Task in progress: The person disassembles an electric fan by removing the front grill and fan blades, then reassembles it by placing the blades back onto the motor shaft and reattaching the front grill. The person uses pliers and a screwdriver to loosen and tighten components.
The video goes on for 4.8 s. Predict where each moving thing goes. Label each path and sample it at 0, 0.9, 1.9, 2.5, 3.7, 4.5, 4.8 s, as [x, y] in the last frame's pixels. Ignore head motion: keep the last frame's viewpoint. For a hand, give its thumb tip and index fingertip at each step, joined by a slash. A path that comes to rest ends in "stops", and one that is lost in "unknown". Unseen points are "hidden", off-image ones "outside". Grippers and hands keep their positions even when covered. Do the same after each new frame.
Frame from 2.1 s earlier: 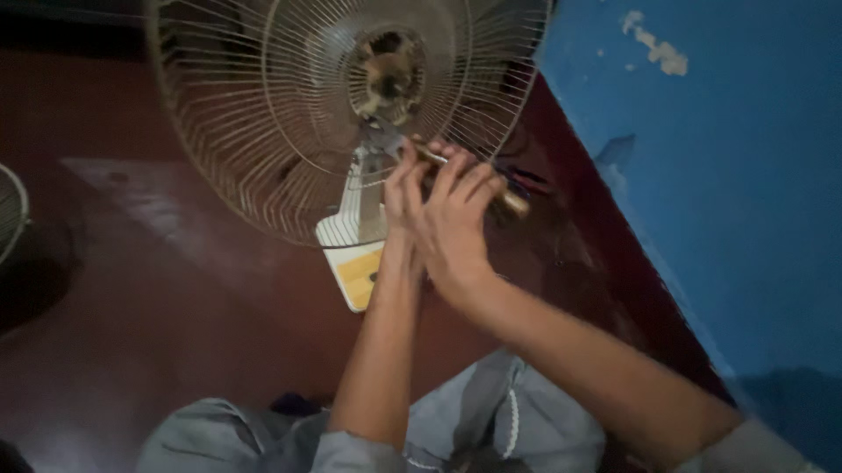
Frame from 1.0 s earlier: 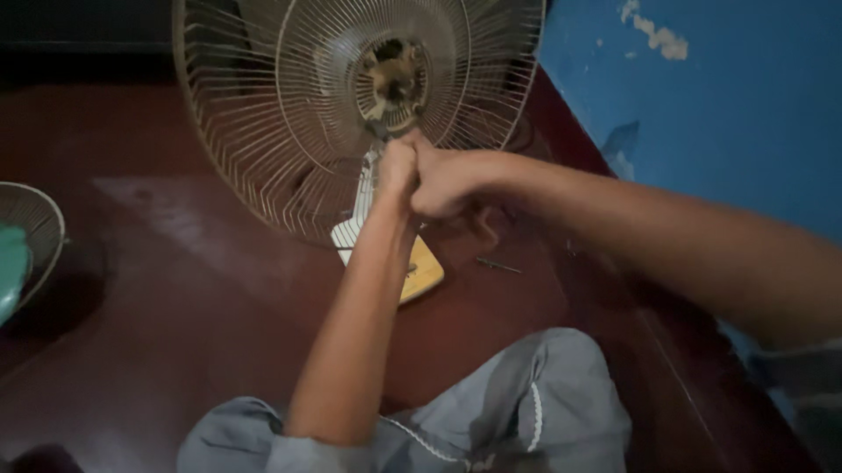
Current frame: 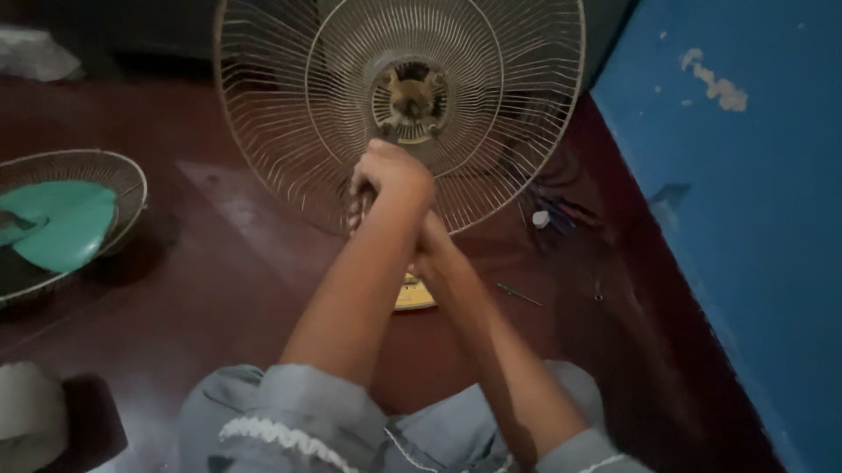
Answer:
pliers with brown handles: [392, 184] [435, 240] [429, 177] [396, 205] [403, 211] stops
left hand: [414, 189]/[381, 168] [307, 193]/[304, 180] [301, 194]/[304, 184] [310, 199]/[312, 190] [392, 177]/[408, 191] [410, 173]/[415, 184] [412, 176]/[417, 187]
right hand: [388, 192]/[371, 206] [434, 282]/[440, 233] [424, 223]/[426, 178] [383, 222]/[405, 196] [409, 206]/[402, 207] [404, 197]/[404, 197] [409, 200]/[406, 196]

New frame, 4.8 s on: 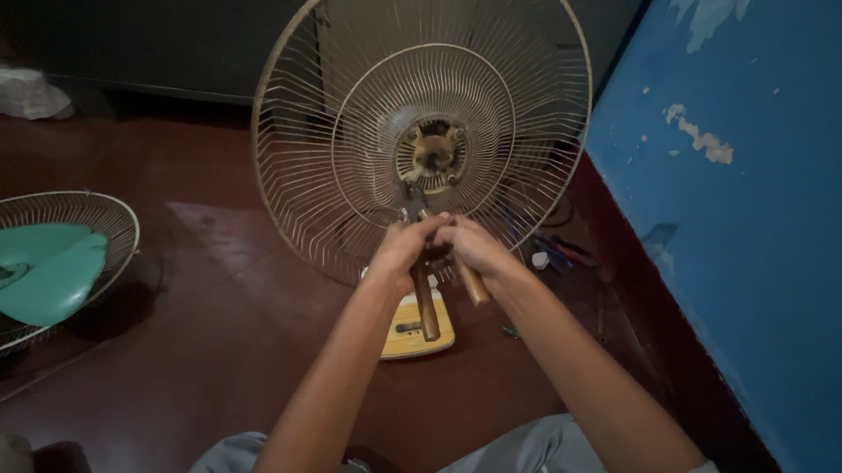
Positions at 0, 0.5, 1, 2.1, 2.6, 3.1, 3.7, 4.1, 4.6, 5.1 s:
pliers with brown handles: [432, 255] [430, 253] [432, 250] [433, 246] [432, 248] [425, 252] [454, 223] [449, 229] [454, 233] [457, 226]
left hand: [442, 215]/[446, 226] [424, 217]/[438, 228] [420, 215]/[436, 227] [419, 211]/[437, 221] [426, 197]/[441, 217] [433, 207]/[447, 216] [443, 193]/[454, 200] [421, 223]/[427, 230] [320, 250]/[317, 216] [325, 253]/[322, 215]
right hand: [438, 239]/[432, 234] [446, 239]/[439, 234] [449, 238]/[439, 230] [443, 233]/[439, 221] [439, 238]/[441, 227] [418, 256]/[443, 222] [457, 258]/[452, 207] [468, 267]/[444, 212] [467, 267]/[445, 211] [461, 275]/[447, 207]

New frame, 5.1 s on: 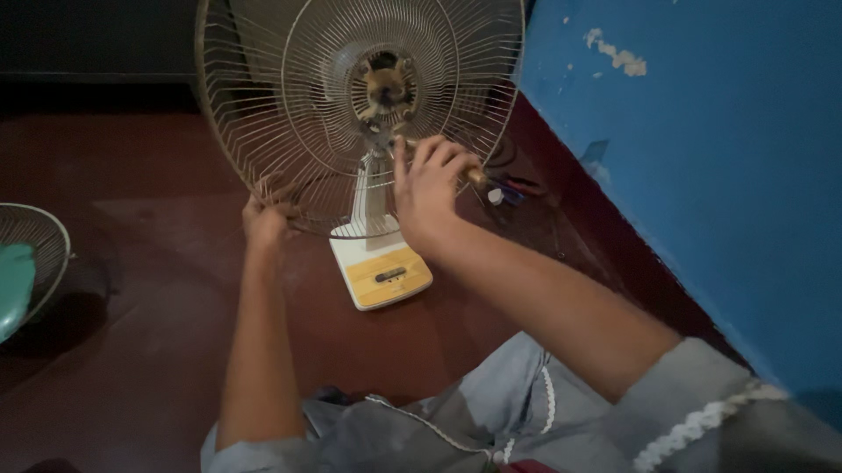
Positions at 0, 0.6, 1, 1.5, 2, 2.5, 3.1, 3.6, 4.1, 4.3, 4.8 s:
pliers with brown handles: [418, 154] [410, 173] [425, 225] [419, 222] [425, 198] [410, 195] [403, 184] stops
left hand: [289, 212]/[278, 175] [290, 212]/[279, 175] [283, 208]/[271, 177] [285, 209]/[272, 172] [358, 213]/[365, 221] [387, 187]/[405, 193] [377, 181]/[398, 183] [381, 178]/[401, 184] [382, 169]/[405, 185] [391, 145]/[413, 165] [401, 150]/[406, 144]
right hand: [431, 200]/[406, 137] [415, 202]/[412, 149] [434, 244]/[418, 204] [420, 236]/[402, 208] [443, 208]/[407, 185] [434, 206]/[406, 186] [413, 189]/[395, 174] [419, 199]/[400, 183] [419, 188]/[401, 174] [417, 190]/[403, 177] [423, 184]/[432, 180]

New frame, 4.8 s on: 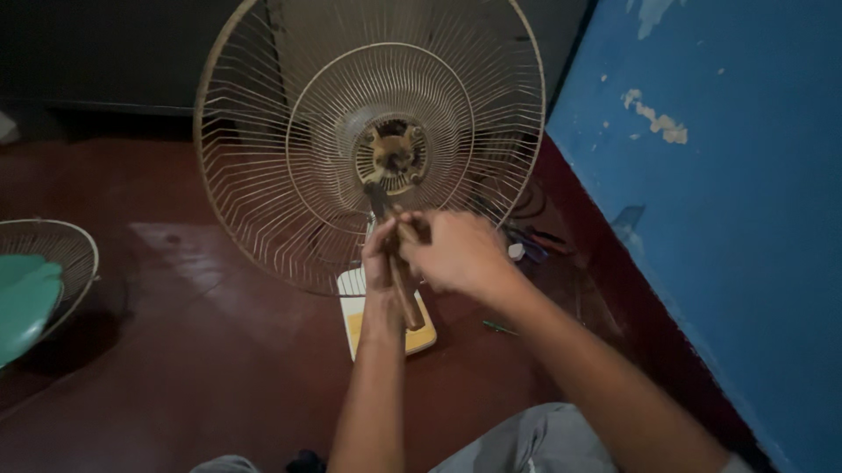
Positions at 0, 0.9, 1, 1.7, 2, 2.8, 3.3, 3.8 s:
pliers with brown handles: [400, 247] [422, 222] [424, 222] [421, 215] [424, 215] [396, 254] stops
left hand: [397, 216]/[404, 210] [461, 254]/[450, 212] [458, 241]/[443, 207] [447, 234]/[452, 208] [411, 220]/[422, 204] [385, 220]/[386, 233] [384, 212]/[383, 223] [387, 207]/[398, 230]
right hand: [410, 254]/[424, 248] [479, 249]/[408, 212] [476, 249]/[406, 215] [465, 278]/[404, 209] [434, 289]/[417, 205] [406, 294]/[400, 268] [412, 272]/[403, 257] [408, 248]/[398, 244]

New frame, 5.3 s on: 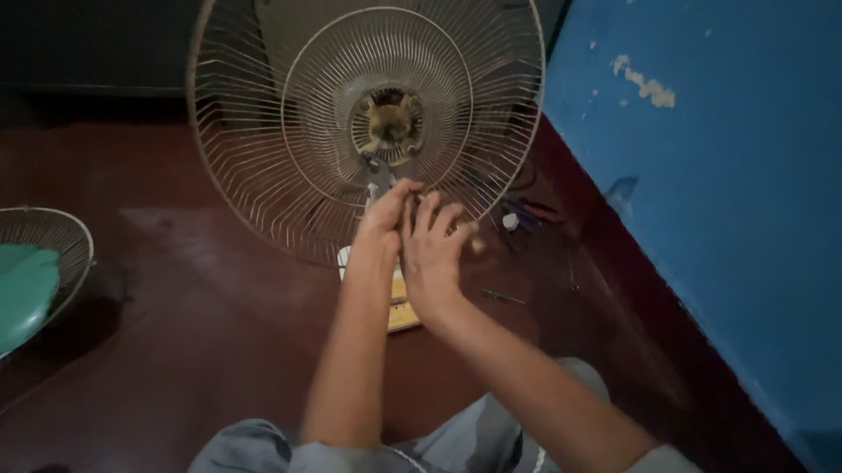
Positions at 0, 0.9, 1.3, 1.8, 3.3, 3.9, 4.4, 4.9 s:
pliers with brown handles: [410, 213] [408, 197] [413, 198] [397, 213] [441, 311] [446, 317] stops
left hand: [418, 182]/[419, 186] [402, 181]/[421, 180] [413, 168]/[432, 170] [412, 176]/[421, 180] [345, 174]/[342, 158] [371, 128]/[362, 121] [355, 135]/[357, 120] [354, 147]/[347, 156]
right hand: [419, 242]/[417, 193] [414, 235]/[416, 186] [403, 234]/[422, 186] [379, 261]/[402, 195] [457, 344]/[438, 300] [458, 347]/[437, 308] stops

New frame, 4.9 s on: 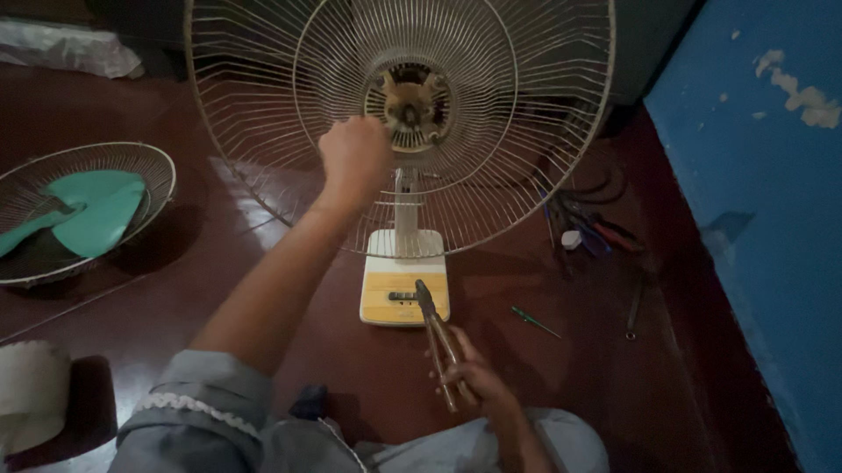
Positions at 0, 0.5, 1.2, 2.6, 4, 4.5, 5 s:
pliers with brown handles: [441, 344] [491, 369] [520, 319] [516, 329] stops
green-handled screwdriver: [534, 321] [534, 321] [534, 321] [496, 203] [476, 149] [518, 140] [490, 154]
left hand: [378, 131]/[371, 140] [397, 158]/[389, 153] [484, 310]/[488, 296] [390, 279]/[406, 248] [386, 287]/[416, 251] stops
right hand: [447, 380]/[440, 327] [488, 356]/[497, 346] [514, 340]/[527, 316] [520, 210]/[512, 202] [487, 163]/[506, 148] [518, 149]/[536, 153] [497, 160]/[507, 153]

